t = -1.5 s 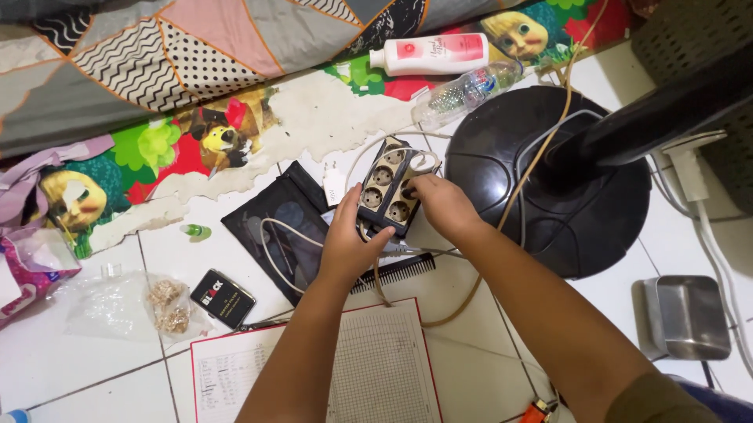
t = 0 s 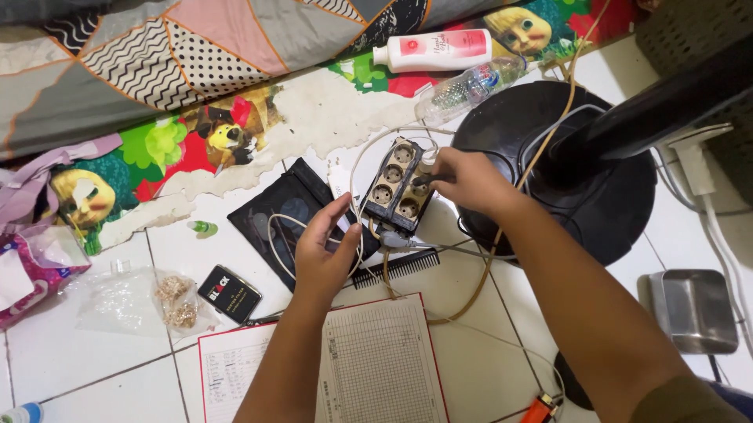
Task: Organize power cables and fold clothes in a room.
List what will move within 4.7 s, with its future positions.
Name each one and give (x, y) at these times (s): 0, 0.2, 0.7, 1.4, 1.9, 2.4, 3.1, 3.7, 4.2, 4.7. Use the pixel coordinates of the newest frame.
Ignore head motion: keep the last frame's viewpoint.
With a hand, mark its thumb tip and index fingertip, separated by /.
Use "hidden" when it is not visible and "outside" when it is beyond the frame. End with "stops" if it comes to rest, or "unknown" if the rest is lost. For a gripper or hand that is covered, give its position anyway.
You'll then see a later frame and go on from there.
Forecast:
black power plug with cord: (421, 180) (439, 186) (458, 151) (443, 198) (443, 198) (443, 198) (443, 198) (443, 198) (443, 198) hidden
white charger with thin cable: (429, 157) (429, 157) (429, 157) (427, 154) (394, 211) (368, 283) (338, 341) (370, 303) (336, 347) (308, 398)
left hand: (359, 227)/(348, 197) (359, 229)/(348, 198) (355, 235)/(340, 200) (362, 229)/(340, 193) (334, 255)/(303, 217) (339, 326)/(296, 286) (326, 377)/(269, 329) (326, 367)/(276, 321) (348, 343)/(333, 307) (323, 390)/(317, 343)
right hand: (434, 184)/(439, 171) (453, 187)/(457, 181) (452, 167)/(450, 143) (423, 176)/(426, 159) (392, 226)/(390, 193) (368, 304)/(365, 274) (337, 359)/(332, 325) (376, 303)/(368, 280) (329, 304)/(320, 303) (302, 342)/(301, 344)

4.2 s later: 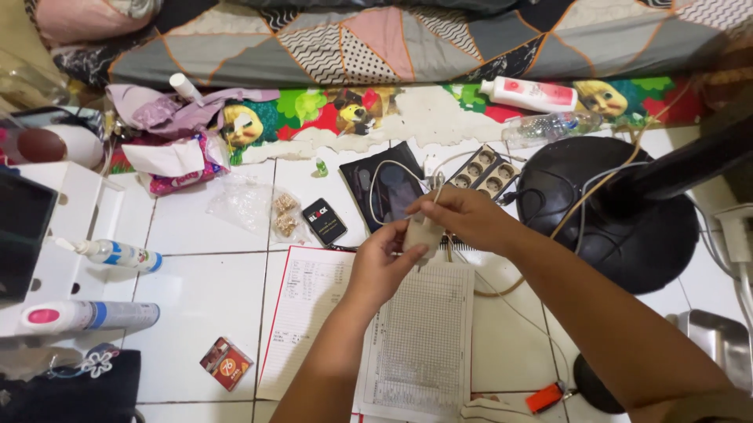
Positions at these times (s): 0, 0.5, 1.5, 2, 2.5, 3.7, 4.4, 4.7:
white charger with thin cable: (421, 236) (410, 241) (392, 172) hidden hidden hidden hidden hidden
left hand: (423, 246)/(416, 224) (411, 252)/(409, 230) (396, 172)/(410, 161) unknown
right hand: (425, 207)/(413, 213) (413, 211)/(407, 218) (415, 127)/(407, 90) outside unknown

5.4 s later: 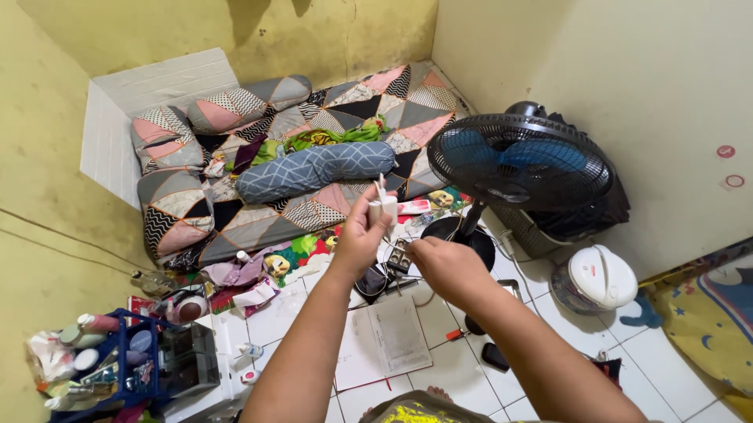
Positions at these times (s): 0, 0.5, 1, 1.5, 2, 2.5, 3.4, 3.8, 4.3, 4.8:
white charger with thin cable: (382, 211) (408, 249) (411, 282) (383, 234) (372, 226) (406, 272) (391, 257) (377, 256) (385, 268) (392, 272)
left hand: (389, 214)/(381, 185) (410, 263)/(409, 233) (409, 283)/(418, 253) (376, 233)/(377, 204) (381, 231)/(370, 203) (403, 275)/(408, 248) (377, 254)/(386, 231) (374, 252)/(372, 227) (377, 264)/(378, 238) (380, 268)/(388, 244)
right hand: (409, 258)/(410, 253) (427, 260)/(430, 259) (416, 244)/(416, 236) (397, 256)/(388, 250) (401, 278)/(407, 276) (420, 269)/(423, 253) (404, 278)/(395, 270) (399, 305)/(391, 288) (403, 283)/(401, 274) (407, 278)/(406, 271)

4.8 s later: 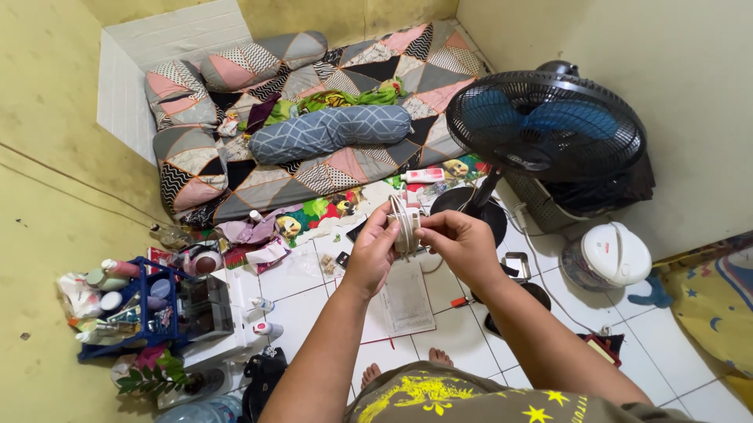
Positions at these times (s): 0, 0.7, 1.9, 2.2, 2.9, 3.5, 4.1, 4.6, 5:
white charger with thin cable: (406, 227) (423, 232) (374, 237) (339, 226) (329, 260) (331, 293) (333, 289) (327, 288) (327, 288)
left hand: (395, 222)/(403, 199) (412, 227)/(420, 214) (379, 243)/(368, 238) (336, 242)/(337, 232) (339, 269)/(328, 262) (337, 293)/(326, 292) (337, 294)/(324, 286) (380, 242)/(375, 231) (398, 247)/(397, 242)
right hand: (421, 233)/(420, 227) (412, 243)/(431, 193) (379, 258)/(372, 231) (350, 246)/(344, 218) (340, 272)/(338, 255) (368, 249)/(370, 233) (393, 237)/(396, 230) (401, 237)/(403, 228) (409, 247)/(410, 239)

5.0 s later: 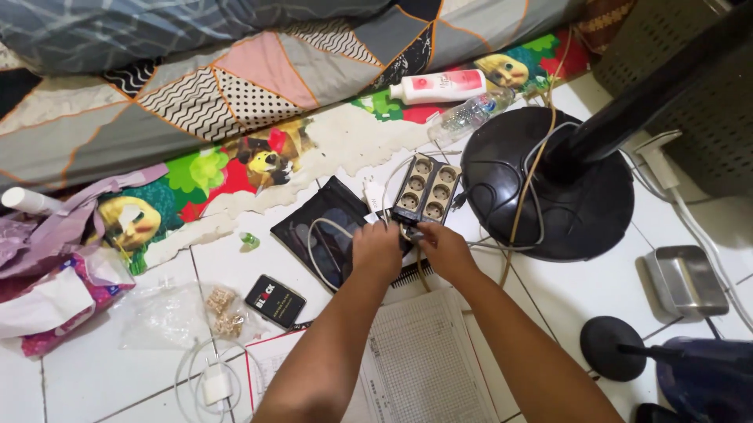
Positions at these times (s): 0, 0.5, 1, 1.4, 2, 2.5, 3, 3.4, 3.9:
white charger with thick cable: (375, 195) (375, 204) (392, 187) hidden hidden hidden hidden hidden hidden
left hand: (395, 245)/(392, 233) (380, 253)/(374, 252) (384, 181)/(381, 188) (371, 284)/(403, 320) unknown
right hand: (421, 241)/(421, 224) (398, 246)/(399, 232) (389, 197)/(390, 178) unknown

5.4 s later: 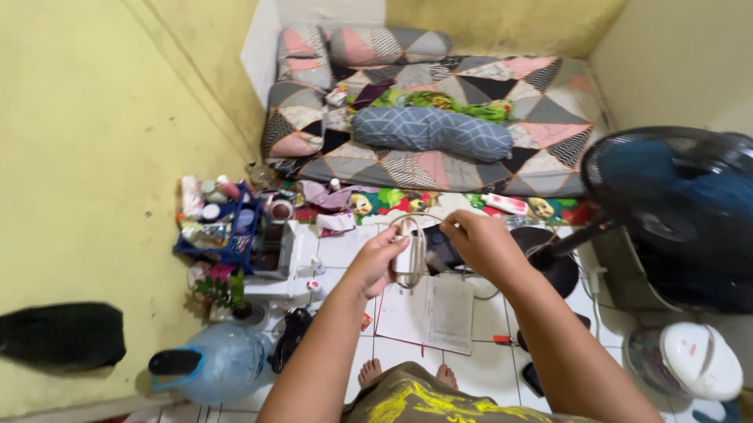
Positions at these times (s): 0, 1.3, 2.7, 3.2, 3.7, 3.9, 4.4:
white charger with thick cable: (407, 251) (438, 288) (394, 275) (384, 276) (322, 266) (287, 256) (239, 269)
left hand: (405, 238)/(411, 226) (450, 288)/(451, 268) (413, 276)/(391, 263) (384, 281)/(383, 266) (343, 285)/(324, 268) (296, 272)/(290, 255) (230, 266)/(225, 268)
right hand: (440, 228)/(445, 226) (454, 268)/(445, 266) (423, 287)/(409, 260) (391, 308)/(393, 254) (334, 275)/(333, 243) (293, 262)/(297, 240) (237, 280)/(239, 252)

